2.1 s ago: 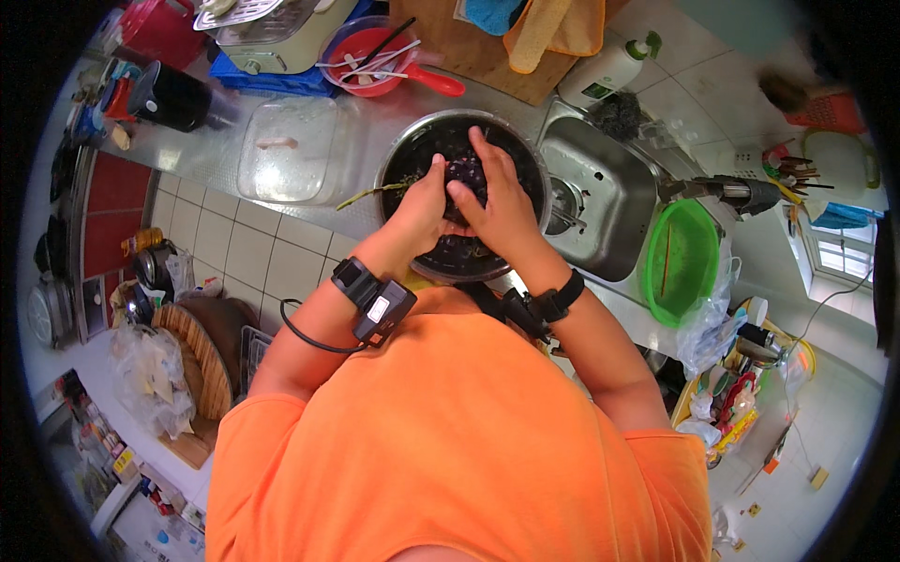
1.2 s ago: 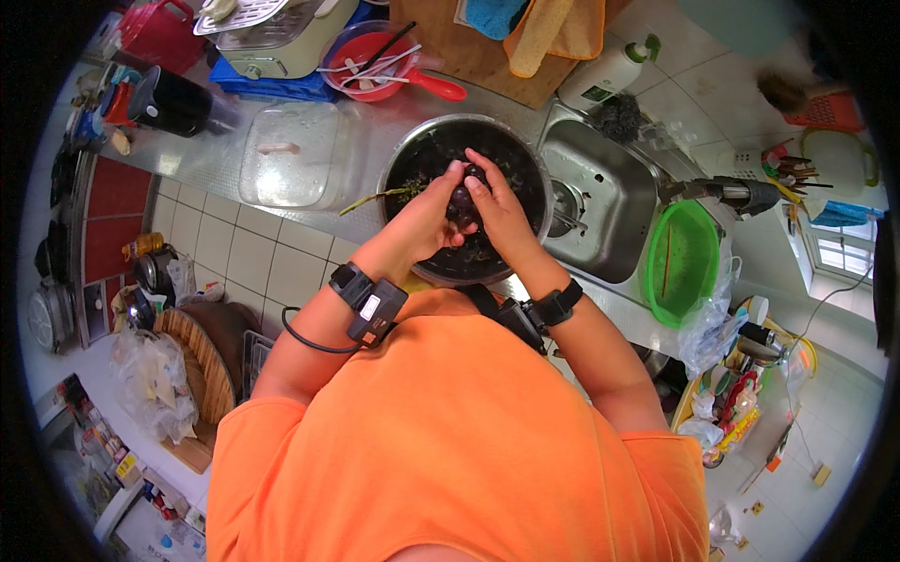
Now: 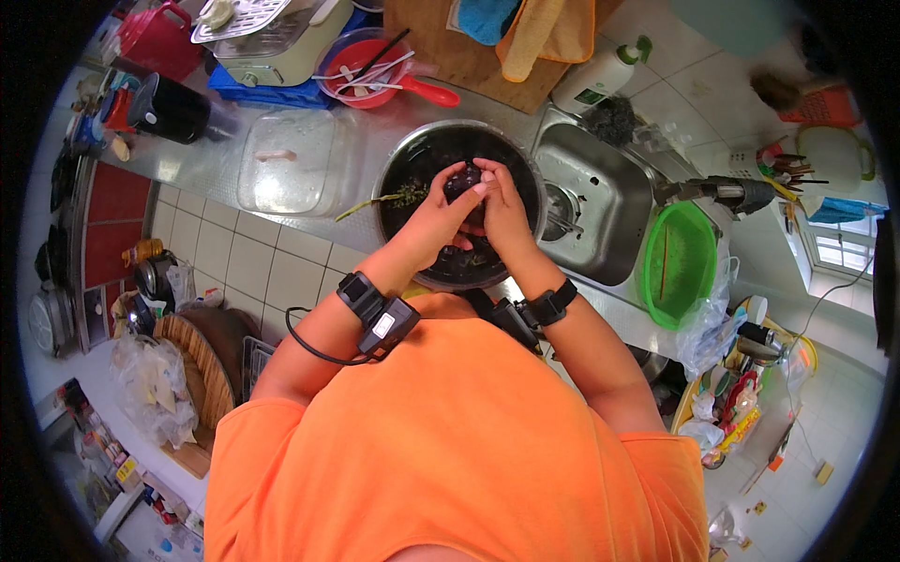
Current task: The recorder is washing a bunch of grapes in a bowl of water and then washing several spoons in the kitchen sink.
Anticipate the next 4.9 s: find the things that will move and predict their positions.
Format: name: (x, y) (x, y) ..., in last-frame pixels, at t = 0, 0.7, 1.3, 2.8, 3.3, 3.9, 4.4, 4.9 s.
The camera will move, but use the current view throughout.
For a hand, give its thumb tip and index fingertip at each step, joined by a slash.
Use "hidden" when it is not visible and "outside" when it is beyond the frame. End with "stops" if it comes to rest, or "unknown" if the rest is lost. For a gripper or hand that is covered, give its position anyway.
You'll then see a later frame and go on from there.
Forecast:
bunch of dark grapes: (464, 190) (422, 215) (425, 212) (460, 209) (455, 213) (455, 201) stops
left hand: (473, 178)/(470, 177) (416, 224)/(403, 204) (413, 213)/(417, 204) (449, 194)/(454, 189) (432, 243)/(450, 220) (428, 233)/(433, 219) (428, 249)/(432, 225) (426, 254)/(435, 229)
right hand: (484, 178)/(477, 163) (457, 204)/(453, 198) (467, 182)/(454, 191) (467, 197)/(471, 185) (466, 239)/(462, 227) (461, 252)/(457, 245) (466, 245)/(459, 234) (474, 249)/(468, 241)

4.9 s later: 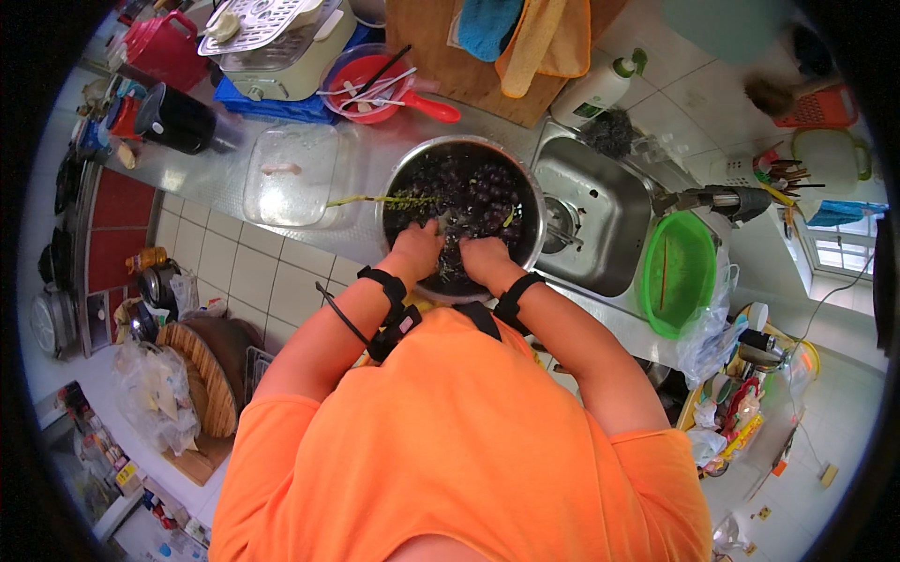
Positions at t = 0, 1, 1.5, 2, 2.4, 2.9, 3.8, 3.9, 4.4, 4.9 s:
green grape stem: (382, 200) (382, 200) (382, 200) (382, 200) (382, 200) (382, 200) (382, 200) (382, 200) (361, 217) (378, 216)
left hand: (429, 267)/(437, 242) (443, 210)/(449, 213) (426, 258)/(440, 207) (441, 238)/(434, 211) (442, 238)/(442, 210) (446, 256)/(442, 252) (454, 231)/(422, 209) (454, 226)/(433, 219) (430, 202)/(433, 178) (437, 234)/(426, 205)
right hand: (475, 262)/(470, 254) (483, 223)/(491, 235) (468, 267)/(455, 247) (452, 241)/(455, 231) (464, 240)/(463, 233) (471, 257)/(477, 248) (474, 218)/(475, 221) (480, 216)/(481, 221) (495, 214)/(521, 190) (479, 243)/(484, 221)

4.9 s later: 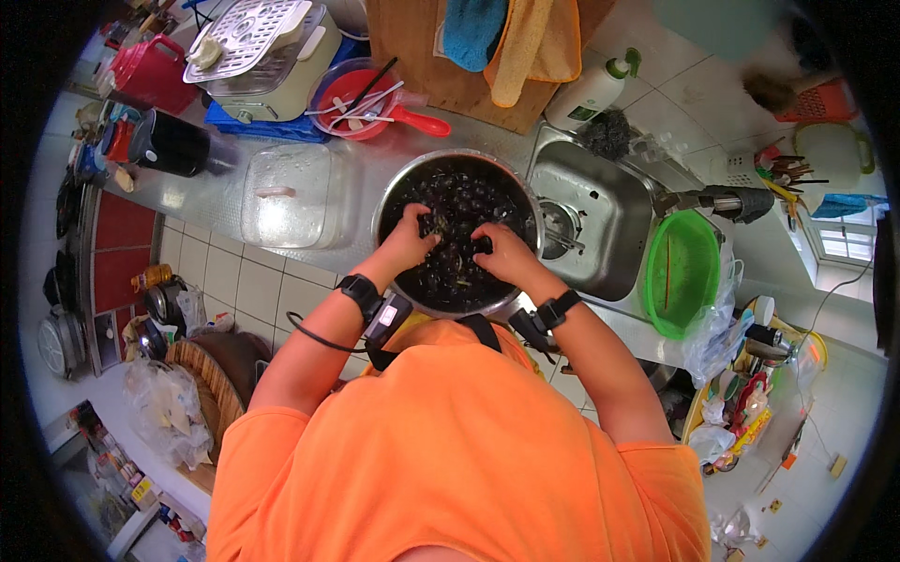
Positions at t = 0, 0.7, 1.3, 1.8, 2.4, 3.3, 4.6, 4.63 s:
bunch of dark grapes: (457, 225) (447, 215) (453, 221) (442, 220) (442, 226) (436, 211) (444, 229) (444, 229)
green grape stem: (385, 248) (422, 257) stops
left hand: (436, 248)/(424, 219) (436, 206)/(414, 206) (426, 225)/(416, 230) (422, 200)/(430, 201) (427, 200)/(426, 208) (430, 202)/(419, 207) (383, 180)/(373, 169) (377, 175)/(366, 166)
right hand: (478, 255)/(482, 233) (444, 234)/(465, 203) (468, 200)/(497, 183) (447, 230)/(445, 215) (435, 212)/(439, 197) (432, 219)/(439, 188) (484, 197)/(472, 164) (482, 209)/(468, 181)

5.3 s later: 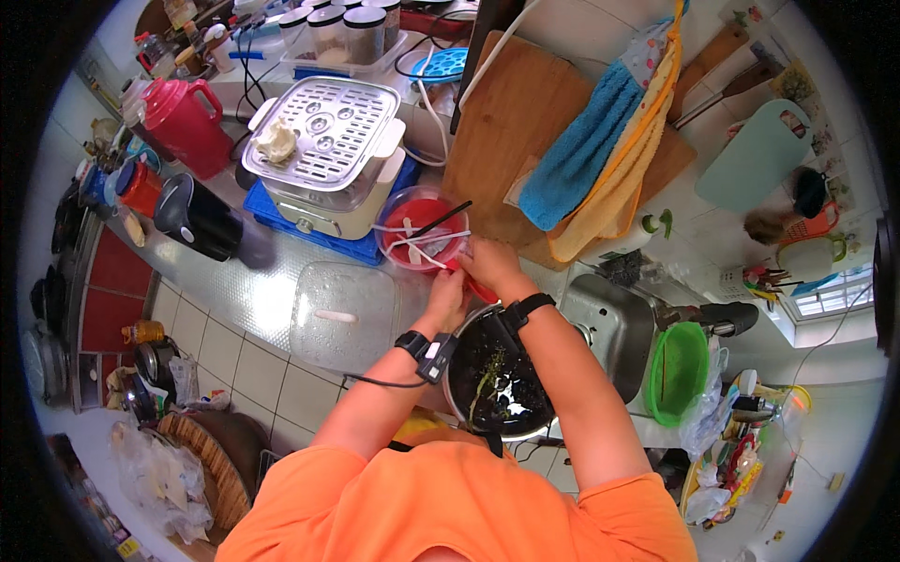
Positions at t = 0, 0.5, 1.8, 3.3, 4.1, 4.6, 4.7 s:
red plastic scoop with handle: (423, 235) (448, 226) (474, 223) (387, 398) (336, 367) (340, 362) (351, 353)
clear plastic bowl of straws and utensils: (422, 226) (449, 219) (480, 218) (409, 398) (460, 255) (432, 239) (429, 240)
white bendy straws: hidden hidden hidden (444, 393) (496, 262) (477, 250) (492, 246)
left hand: (463, 264)/(470, 260) (467, 278)/(474, 276) (468, 286)/(459, 282) (365, 360)/(379, 341) (298, 357)/(315, 327) (303, 357)/(313, 325) (311, 350)/(321, 317)
right hand: (461, 260)/(472, 250) (469, 276)/(489, 276) (474, 292)/(493, 298) (456, 406)/(463, 417) (495, 274)/(502, 282) (467, 265)/(471, 266) (485, 264)/(487, 258)

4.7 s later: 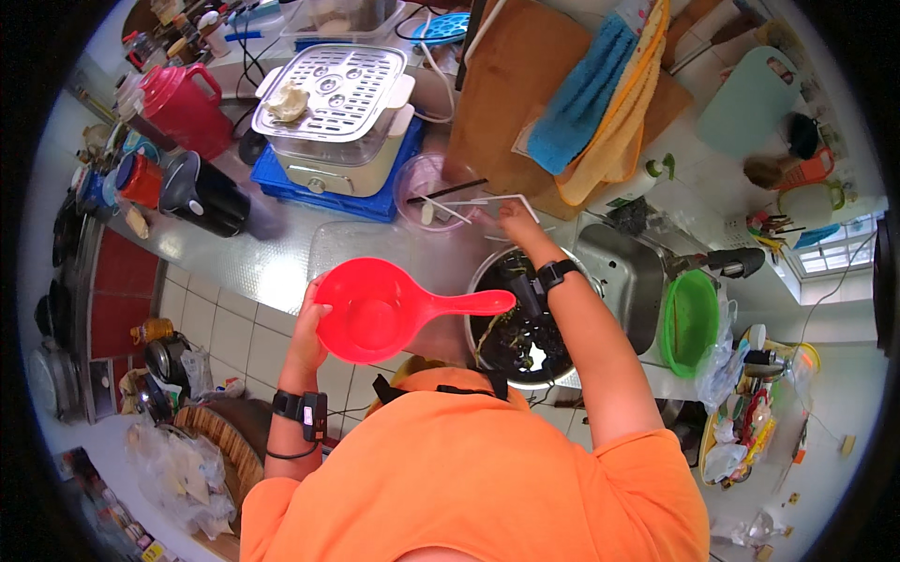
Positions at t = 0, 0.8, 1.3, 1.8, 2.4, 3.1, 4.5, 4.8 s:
bunch of dark grapes: (517, 323) (517, 323) (517, 323) (517, 323) (517, 323) (517, 323) (526, 290) (519, 309)
red plastic scoop with handle: (367, 309) (359, 329) (341, 326) (331, 315) (331, 307) (315, 229) (377, 342) (378, 316)
white bendy straws: (495, 200) (497, 238) (506, 234) (516, 189) hidden hidden hidden hidden
left hand: (326, 310)/(334, 278) (320, 327)/(325, 293) (299, 326)/(306, 298) (290, 313)/(298, 282) (289, 306)/(300, 275) (270, 212)/(284, 207) (341, 372)/(341, 347) (340, 340)/(339, 315)
right hand: (490, 218)/(491, 213) (528, 242)/(524, 226) (531, 241)/(530, 238) (558, 215)/(556, 213) (494, 189)/(502, 170) (519, 385)/(509, 368) (513, 344)/(516, 297) (525, 348)/(517, 320)

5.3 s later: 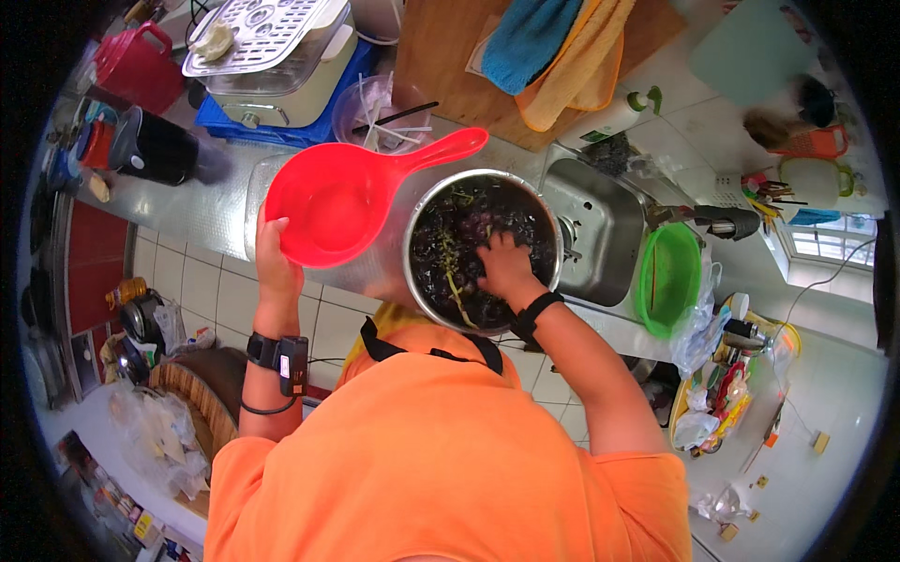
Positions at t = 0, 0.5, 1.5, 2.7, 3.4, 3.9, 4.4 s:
bunch of dark grapes: (482, 239) (483, 244) (477, 246) (484, 248) (516, 310) stops
red plastic scoop with handle: (329, 204) (328, 211) (325, 225) (396, 213) (424, 191) (457, 211) (380, 194)
handful of dark grapes: hidden hidden hidden (478, 238) (551, 222) (499, 223) (390, 205)
right hand: (483, 288)/(483, 257) (497, 270)/(495, 248) (475, 263)/(468, 233) (471, 263)/(473, 228) (564, 218)/(555, 200) (487, 245)/(502, 201) (506, 269)/(507, 236)

